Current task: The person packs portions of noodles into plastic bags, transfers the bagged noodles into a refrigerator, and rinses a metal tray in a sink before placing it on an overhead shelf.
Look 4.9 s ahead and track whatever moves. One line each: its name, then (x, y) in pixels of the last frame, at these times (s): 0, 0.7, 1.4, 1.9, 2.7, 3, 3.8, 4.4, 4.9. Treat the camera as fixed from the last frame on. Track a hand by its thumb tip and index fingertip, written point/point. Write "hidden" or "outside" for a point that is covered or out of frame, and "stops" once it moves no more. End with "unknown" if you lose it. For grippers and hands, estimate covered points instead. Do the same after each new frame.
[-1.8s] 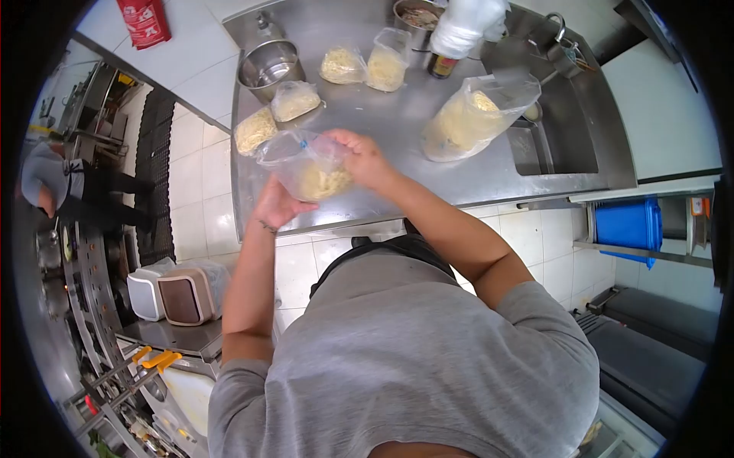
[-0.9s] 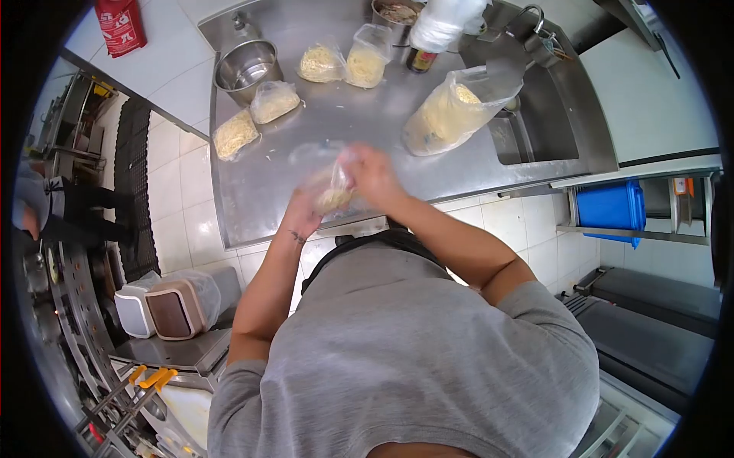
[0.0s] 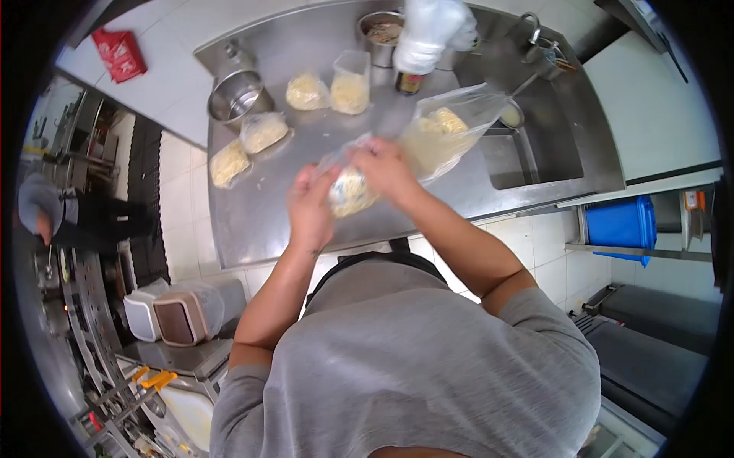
small clear bag of noodles: (350, 188) (447, 120) (426, 124) (426, 124) (426, 124) (426, 124) (426, 124) (426, 124) hidden
small clear bag of noodles: (350, 87) (350, 87) (350, 87) (348, 97) (331, 206) (309, 207) (316, 209) (360, 178) (440, 107)
large clear bag of noodle portions: (447, 131) (428, 151) (432, 137) stops
left hand: (335, 172)/(333, 171) (414, 133)/(415, 100) (410, 124)/(404, 91) (304, 157)/(293, 121) (294, 224)/(297, 218) (260, 202)/(266, 197) (303, 218)/(304, 192) (362, 187)/(356, 164) (414, 121)/(423, 96)
right hand: (349, 157)/(350, 156) (457, 127)/(451, 102) (420, 91)/(421, 82) (333, 88)/(335, 80) (354, 232)/(350, 194) (304, 207)/(303, 193) (303, 172)/(313, 175) (378, 183)/(386, 145) (454, 117)/(460, 103)

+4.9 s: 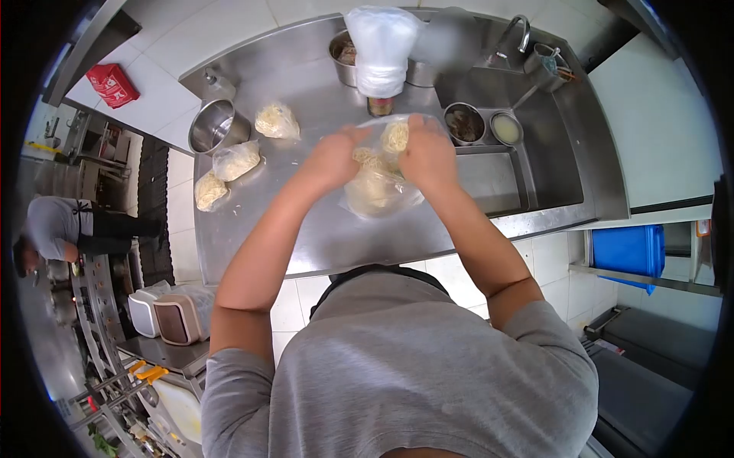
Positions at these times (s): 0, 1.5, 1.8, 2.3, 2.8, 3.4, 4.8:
small clear bag of noodles: (276, 121) (271, 230) (258, 264) (248, 263) (230, 276) (233, 236) (433, 177)
large clear bag of noodle portions: (384, 174) (396, 168) (396, 168) (396, 168) (396, 168) (396, 168) (404, 181)
left hand: (352, 162)/(366, 132) (256, 217)/(257, 230) (240, 247)/(244, 260) (230, 267)/(232, 281) (243, 253)/(259, 253) (218, 249)/(234, 230) (421, 178)/(446, 170)
right hand: (401, 153)/(409, 136) (298, 223)/(287, 211) (282, 279)/(289, 215) (255, 257)/(253, 233) (226, 276)/(224, 271) (254, 217)/(260, 215) (446, 138)/(442, 142)

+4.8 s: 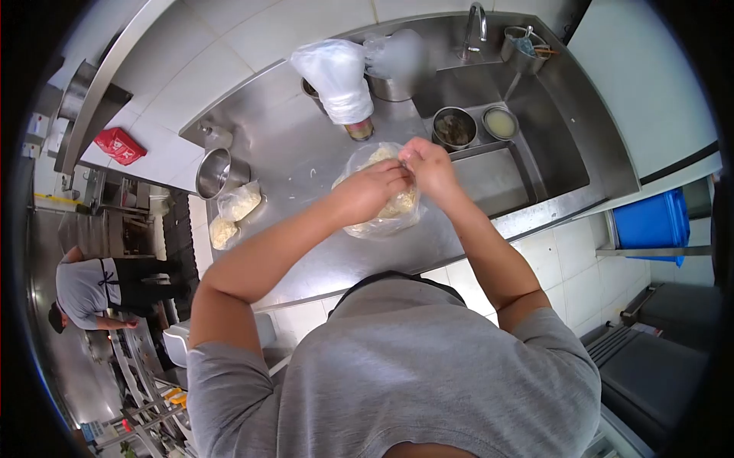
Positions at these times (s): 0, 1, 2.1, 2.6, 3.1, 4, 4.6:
small clear bag of noodles: (240, 202) (240, 202) (240, 202) (240, 202) (253, 200) (353, 183) hidden
large clear bag of noodle portions: (382, 200) (372, 212) (356, 219) (300, 228) (298, 225) (314, 228) (273, 237)
left hand: (388, 196)/(409, 184) (385, 191)/(392, 182) (313, 202)/(324, 171) (236, 222)/(221, 208) (251, 208)/(253, 206) (313, 204)/(320, 154) (221, 234)/(210, 217)
right hand: (406, 152)/(404, 157) (397, 155)/(395, 159) (356, 209)/(357, 202) (290, 235)/(284, 219) (263, 263)/(264, 244) (355, 187)/(376, 162) (294, 260)/(289, 255)

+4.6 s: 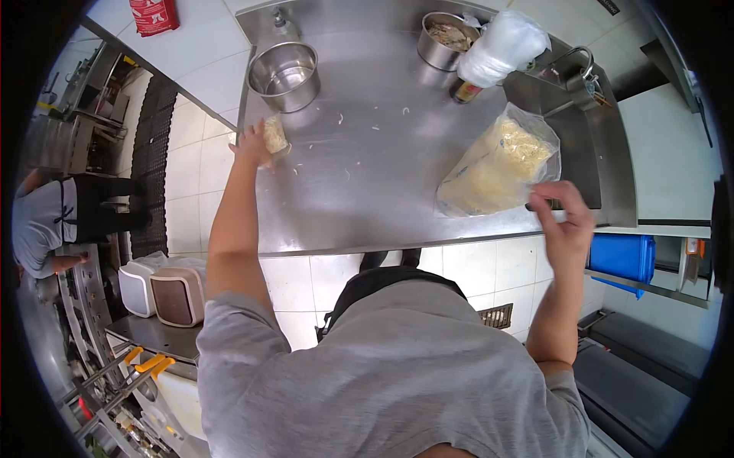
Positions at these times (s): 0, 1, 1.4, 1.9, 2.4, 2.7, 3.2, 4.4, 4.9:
small clear bag of noodles: (271, 136) (505, 154) hidden hidden hidden hidden hidden hidden hidden
large clear bag of noodle portions: (501, 166) (499, 178) (500, 179) (511, 172) (587, 287) (584, 348) (593, 364) hidden (608, 362)
glass refrigerator door: outside outside outside outside outside outside outside hidden (589, 446)
left hand: (266, 146)/(258, 119) (492, 122)/(497, 99) (506, 131)/(513, 115) (513, 211)/(512, 203) (594, 323)/(598, 317) (592, 363)/(593, 357) (602, 372)/(602, 368) unknown
right hand: (533, 200)/(535, 193) (522, 186)/(519, 154) (509, 180)/(509, 164) (539, 133)/(540, 133) (613, 285)/(610, 282) (595, 367)/(593, 365) (523, 397)/(518, 398) unknown

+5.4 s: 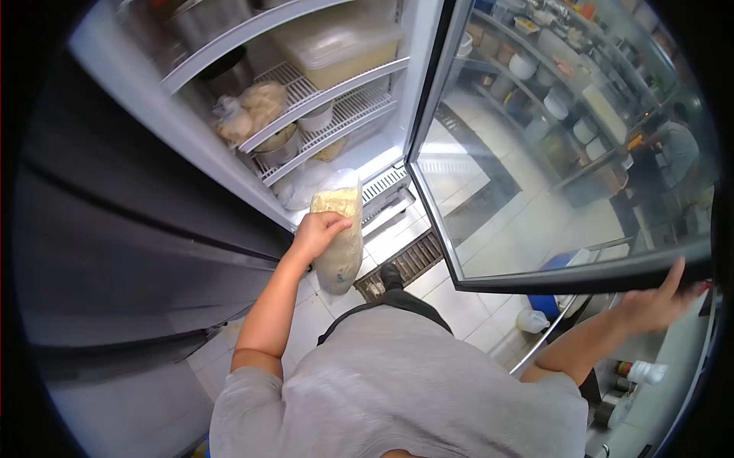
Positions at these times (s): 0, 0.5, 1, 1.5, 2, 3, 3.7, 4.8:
large clear bag of noodle portions: (337, 232) (379, 168) (386, 132) (376, 135) (376, 132) (376, 133) (376, 133) hidden
glass refrigerator door: (562, 155) (520, 172) (520, 172) (520, 172) (520, 172) (520, 172) (546, 177) (359, 94)
left hand: (350, 224)/(346, 224) (393, 149)/(389, 150) (396, 126)/(395, 117) (374, 126)/(372, 125) (352, 115)/(351, 115) (351, 176)/(341, 170) (358, 216)/(361, 210) (405, 282)/(403, 271)
right hand: (684, 263)/(696, 267) (395, 191)/(376, 199) (399, 142)/(383, 143) (388, 132)/(382, 130) (388, 125)/(392, 123) (512, 270)/(507, 270) (541, 278)/(536, 273) (532, 364)/(527, 363)

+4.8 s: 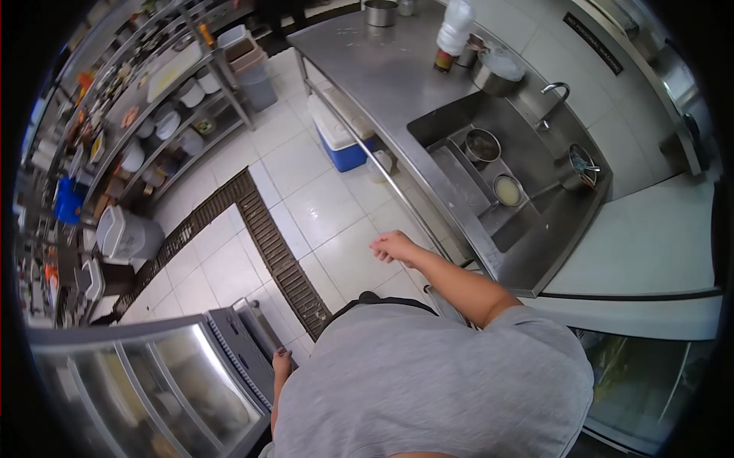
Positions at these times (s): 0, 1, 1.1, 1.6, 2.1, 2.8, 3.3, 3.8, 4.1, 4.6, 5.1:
rectangular metal tray: (461, 183) (461, 183) (461, 183) (461, 183) (461, 183) (461, 183) (461, 183) (461, 183) (452, 181) (472, 154) (519, 117)
left hand: (290, 351)/(283, 348) (320, 62)/(310, 54) (320, 53)/(310, 45) (402, 58)/(409, 47) (372, 43)/(378, 38) (429, 126)/(446, 124) (443, 128)/(438, 124) stops
right hand: (373, 246)/(372, 249) (370, 87)/(385, 78) (369, 85)/(385, 76) (368, 84)/(385, 78) (369, 83)/(386, 76) (421, 112)/(435, 110) (535, 141)/(550, 141) (478, 224)/(483, 226) (462, 236)/(466, 237) (482, 210)/(484, 210) (543, 194)/(552, 186)

